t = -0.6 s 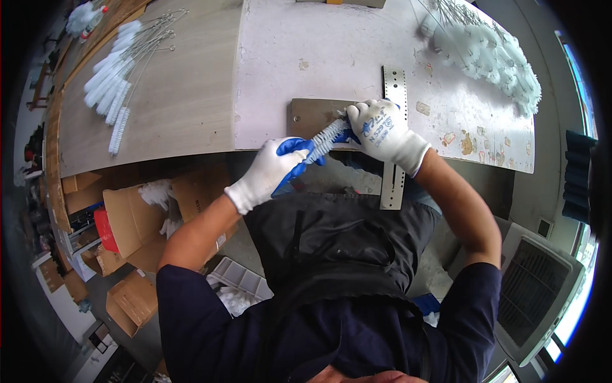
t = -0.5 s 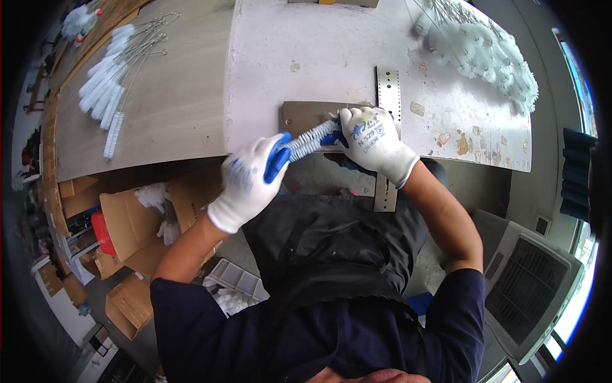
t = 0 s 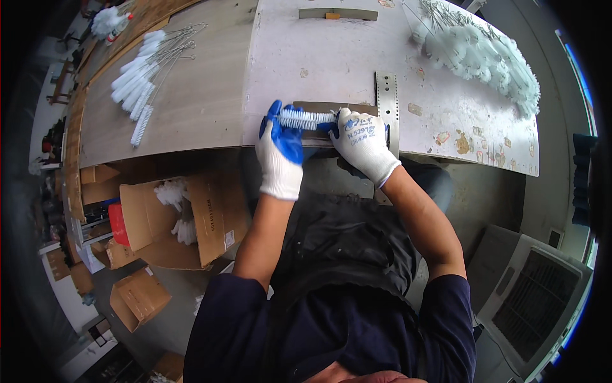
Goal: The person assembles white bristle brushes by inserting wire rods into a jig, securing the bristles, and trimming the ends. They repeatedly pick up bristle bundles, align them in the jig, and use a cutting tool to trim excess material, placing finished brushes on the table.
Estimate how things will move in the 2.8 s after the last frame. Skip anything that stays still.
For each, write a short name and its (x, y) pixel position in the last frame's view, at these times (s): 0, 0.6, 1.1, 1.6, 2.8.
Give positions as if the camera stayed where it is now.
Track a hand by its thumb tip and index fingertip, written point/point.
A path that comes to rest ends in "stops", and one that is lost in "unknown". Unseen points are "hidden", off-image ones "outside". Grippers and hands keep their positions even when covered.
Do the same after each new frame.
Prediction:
white bristle brush with wire handle: (301, 120) (332, 112) (313, 99) (319, 94) (320, 90)
left hand: (269, 115)/(280, 103) (338, 63)/(349, 65) (296, 71)/(298, 70) (305, 71)/(300, 69) (300, 68)/(294, 65)
right hand: (333, 130)/(346, 123) (341, 136)/(344, 126) (335, 135)/(347, 120) (332, 126)/(345, 113) (327, 117)/(332, 90)

